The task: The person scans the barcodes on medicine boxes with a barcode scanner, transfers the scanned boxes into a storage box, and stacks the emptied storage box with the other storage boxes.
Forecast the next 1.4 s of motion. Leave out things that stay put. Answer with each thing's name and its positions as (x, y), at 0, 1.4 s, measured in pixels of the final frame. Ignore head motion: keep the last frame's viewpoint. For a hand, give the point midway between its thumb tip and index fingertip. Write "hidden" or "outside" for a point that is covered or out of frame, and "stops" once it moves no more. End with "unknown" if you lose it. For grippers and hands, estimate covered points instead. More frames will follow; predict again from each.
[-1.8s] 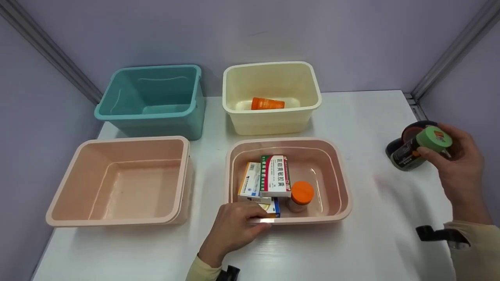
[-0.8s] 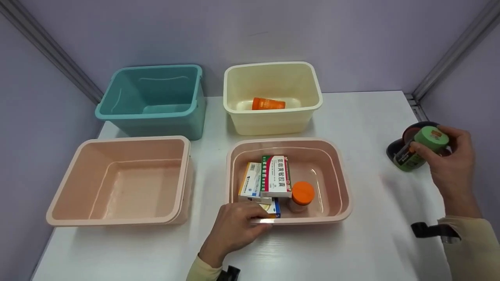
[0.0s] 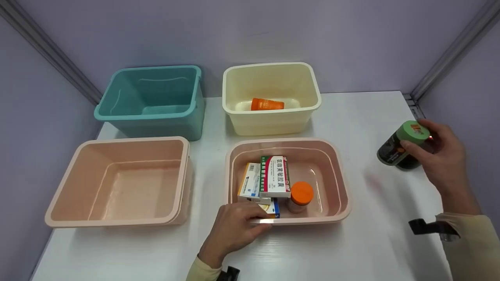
dark bottle with green cap: (402, 143) (351, 114)
right hand: (408, 131) (358, 107)

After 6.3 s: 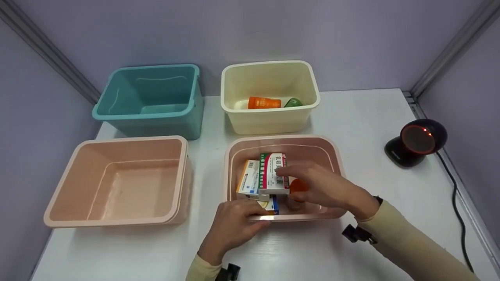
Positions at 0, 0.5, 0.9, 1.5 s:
right hand: (282, 184) (271, 189) (271, 189) (272, 180)

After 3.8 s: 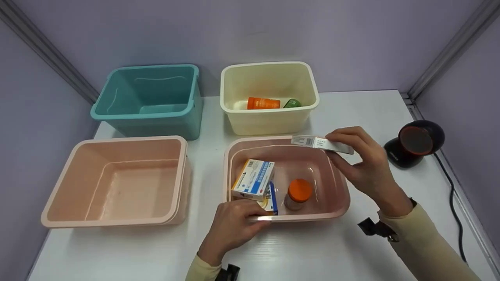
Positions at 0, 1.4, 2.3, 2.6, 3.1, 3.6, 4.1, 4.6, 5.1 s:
white medicine box with red and green stripes: (322, 144) (387, 132) (389, 143) (390, 141) (362, 123) (340, 116) (317, 118) (289, 125) (267, 129)
right hand: (326, 145) (386, 129) (388, 142) (391, 141) (372, 120) (355, 116) (338, 119) (310, 124) (289, 126)

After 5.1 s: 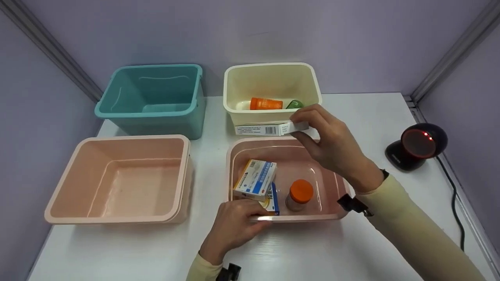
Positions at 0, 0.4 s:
white medicine box with red and green stripes: (270, 130) (256, 131)
right hand: (292, 127) (271, 129)

